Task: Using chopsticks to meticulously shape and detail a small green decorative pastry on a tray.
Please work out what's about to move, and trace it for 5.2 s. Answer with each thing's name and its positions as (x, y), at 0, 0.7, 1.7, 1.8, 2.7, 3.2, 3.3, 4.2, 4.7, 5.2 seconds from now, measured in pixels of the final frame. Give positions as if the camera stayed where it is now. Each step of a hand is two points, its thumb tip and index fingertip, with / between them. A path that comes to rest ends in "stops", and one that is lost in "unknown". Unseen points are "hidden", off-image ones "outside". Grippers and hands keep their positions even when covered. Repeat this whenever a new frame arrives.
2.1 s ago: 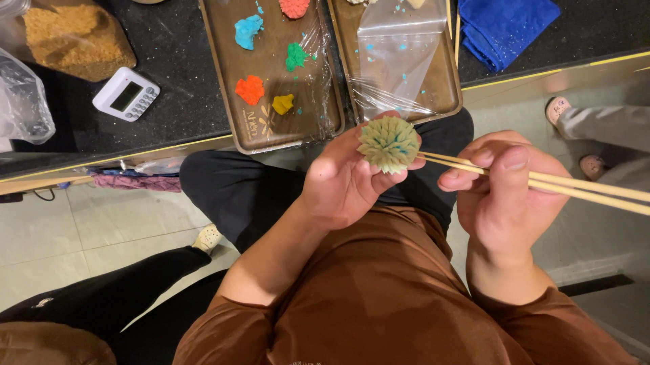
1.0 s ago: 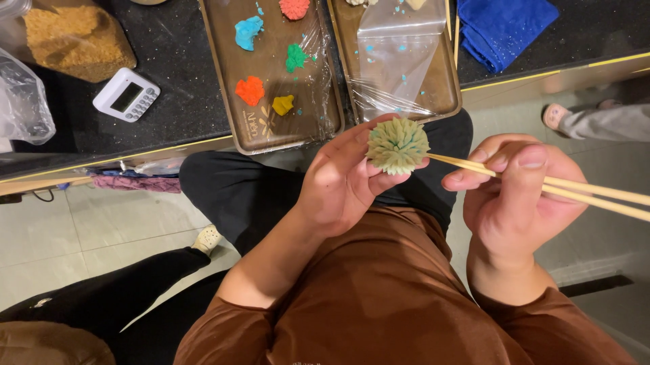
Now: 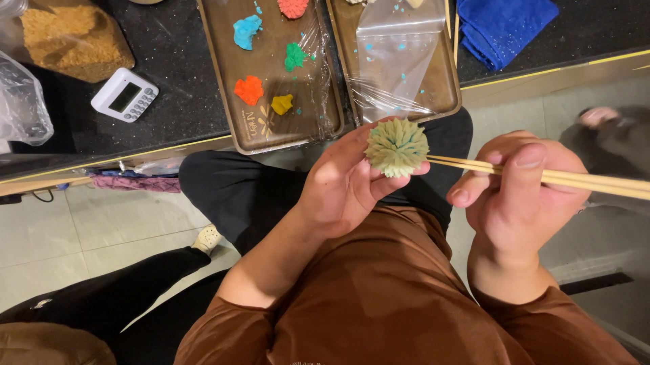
green flower-shaped pastry: (397, 148) (396, 145) (380, 128) (379, 127) (374, 129) (384, 133) (384, 134) (384, 138) (383, 148) (383, 153)
pair of wooden chopsticks: (548, 176) (542, 206) (552, 76) (543, 84) (550, 100) (540, 136) (534, 135) (524, 137) (525, 151) (528, 154)
left hand: (367, 136)/(400, 123) (368, 133)/(408, 132) (350, 123)/(366, 106) (348, 123)/(366, 106) (354, 130)/(378, 108) (358, 130)/(387, 116) (357, 128)/(386, 116) (353, 125)/(388, 117) (350, 125)/(389, 127) (356, 136)/(390, 132)
right hand: (531, 141)/(491, 167) (531, 183)/(497, 178) (541, 46)/(534, 58) (536, 57)/(532, 66) (537, 70)/(522, 78) (543, 117)/(508, 123) (534, 115)/(501, 123) (514, 120)/(489, 120) (512, 136)/(489, 131) (516, 140)/(489, 137)

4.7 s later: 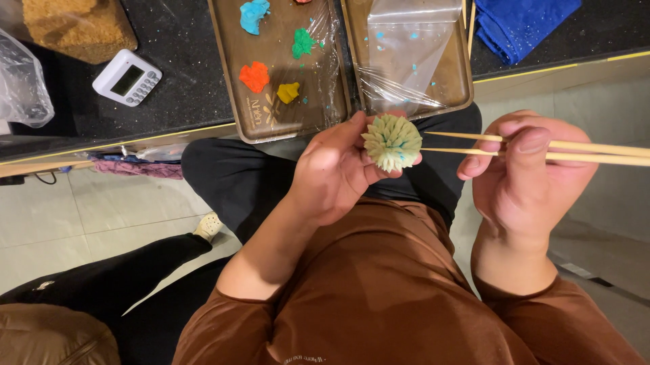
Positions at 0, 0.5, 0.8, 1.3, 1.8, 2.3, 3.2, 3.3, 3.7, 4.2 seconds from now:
green flower-shaped pastry: (392, 142) (392, 147) (389, 139) (388, 128) (376, 125) (412, 132) (452, 132) (453, 133) (421, 118) (386, 100)
pair of wooden chopsticks: (543, 150) (547, 154) (555, 147) (548, 131) (566, 96) (491, 80) (467, 90) (467, 92) (484, 68) (502, 69)
left hand: (360, 117)/(399, 121) (365, 129)/(401, 126) (365, 125)/(393, 114) (362, 110)/(393, 106) (351, 110)/(381, 101) (385, 114)/(415, 109) (428, 102)/(451, 107) (426, 108)/(446, 114) (393, 97)/(425, 100) (363, 85)/(396, 80)
right hand: (531, 134)/(506, 128) (536, 139)/(505, 134) (550, 128)/(521, 127) (521, 110)/(503, 118) (495, 68)/(480, 94) (448, 78)/(448, 77) (433, 135)/(432, 129) (419, 137)/(420, 127) (435, 80)/(437, 81) (458, 60)/(458, 90)

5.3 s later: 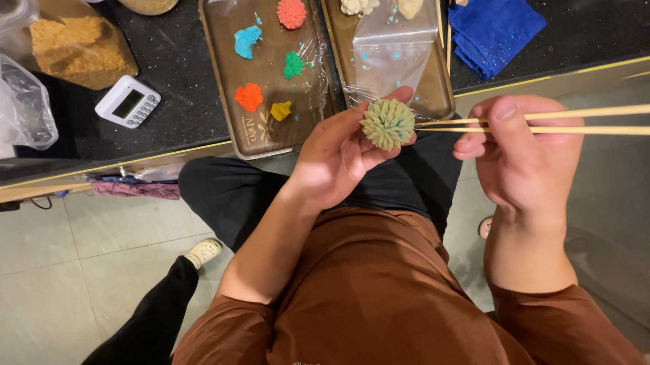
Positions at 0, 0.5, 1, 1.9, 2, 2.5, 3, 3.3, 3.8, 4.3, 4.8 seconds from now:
green flower-shaped pastry: (388, 124) (390, 127) (387, 134) (387, 146) (388, 146) (390, 146) (389, 141) (387, 140) (388, 139) (378, 113) (378, 90)
pair of wooden chopsticks: (535, 123) (535, 125) (533, 130) (532, 139) (532, 140) (535, 146) (535, 140) (534, 134) (533, 132) (579, 80) (537, 103)
left hand: (362, 107)/(400, 109) (365, 110)/(402, 113) (367, 117)/(400, 115) (370, 125)/(403, 125) (371, 124)/(403, 127) (367, 124)/(407, 127) (368, 127)/(398, 124) (364, 124)/(398, 124) (364, 125)/(398, 125) (352, 105)/(380, 98) (356, 87)/(381, 81)
right hand: (498, 102)/(482, 111) (494, 104)/(475, 116) (489, 113)/(469, 123) (492, 116)/(461, 142) (490, 117)/(462, 151) (502, 117)/(479, 143) (504, 117)/(489, 123) (508, 109)/(492, 118) (507, 101)/(475, 127) (584, 46)/(552, 56) (537, 74)/(528, 80)

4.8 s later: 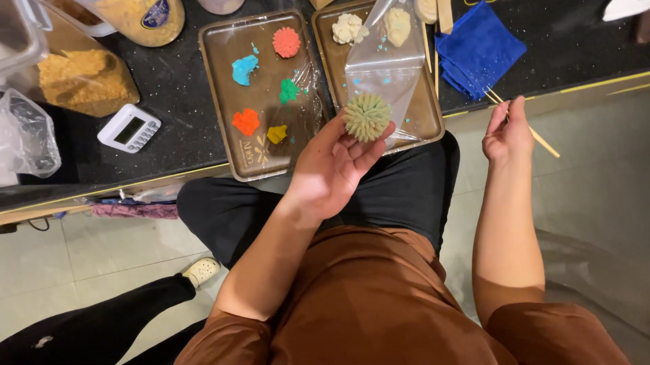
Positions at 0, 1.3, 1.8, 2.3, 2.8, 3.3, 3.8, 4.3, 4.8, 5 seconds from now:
green flower-shaped pastry: (367, 117) (368, 116) (369, 118) (367, 120) (367, 121) (369, 123) (370, 126) stops
pair of wooden chopsticks: (522, 123) (477, 158) (473, 163) (475, 171) (480, 172) (478, 171) (478, 175) (493, 185) (493, 180) (492, 180)
left hand: (346, 115)/(369, 108) (350, 120)/(381, 112) (351, 121)/(382, 113) (352, 125)/(382, 116) (348, 125)/(377, 113) (350, 127)/(380, 115) (351, 133)/(385, 120) (352, 134)/(382, 124) (347, 134)/(369, 118) (344, 134)/(370, 120)
right hand: (520, 96)/(512, 101) (484, 136)/(456, 130) (473, 142)/(445, 136) (472, 152)/(449, 142) (474, 146)/(446, 143) (471, 145)/(440, 144) (471, 149)/(435, 154) (482, 153)/(442, 160) (480, 147)/(445, 157) (478, 147)/(444, 159)

